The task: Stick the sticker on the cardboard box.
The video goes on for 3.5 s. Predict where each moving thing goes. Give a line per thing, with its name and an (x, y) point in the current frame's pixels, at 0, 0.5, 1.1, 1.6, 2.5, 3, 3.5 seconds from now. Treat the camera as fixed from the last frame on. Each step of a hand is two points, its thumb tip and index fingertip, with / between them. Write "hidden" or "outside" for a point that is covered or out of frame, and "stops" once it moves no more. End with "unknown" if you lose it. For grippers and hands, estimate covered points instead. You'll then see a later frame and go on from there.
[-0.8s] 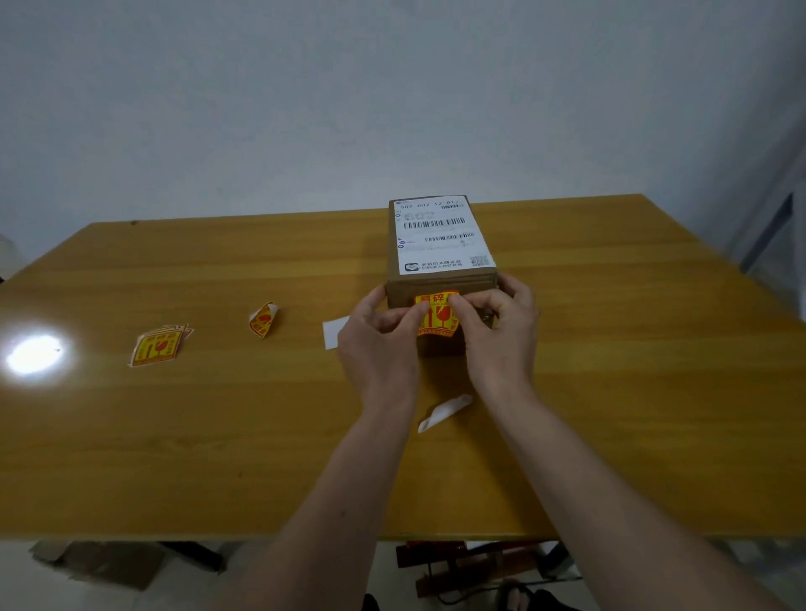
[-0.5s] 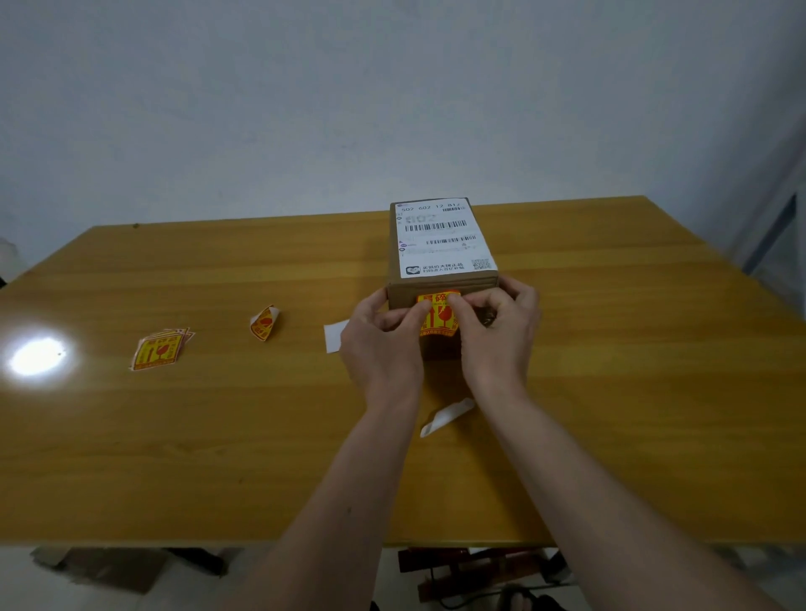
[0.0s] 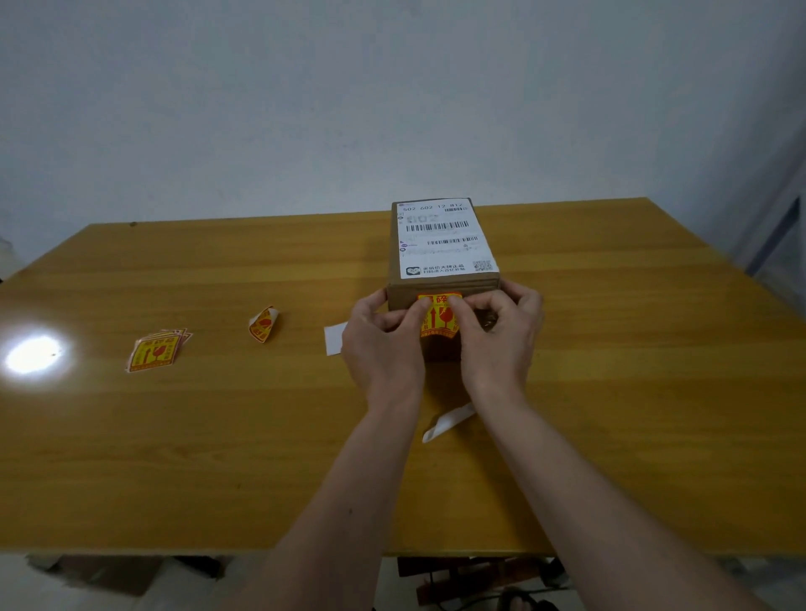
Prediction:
left hand: (427, 294)/(390, 284) (422, 297)/(389, 290) (429, 303)/(399, 257) (431, 305)/(399, 260) (428, 325)/(398, 262) (432, 332)/(400, 264) (428, 302)/(402, 264)
right hand: (450, 296)/(457, 308) (445, 289)/(457, 301) (444, 291)/(460, 298) (451, 284)/(496, 271) (459, 310)/(488, 257) (441, 320)/(488, 258) (457, 284)/(479, 269)

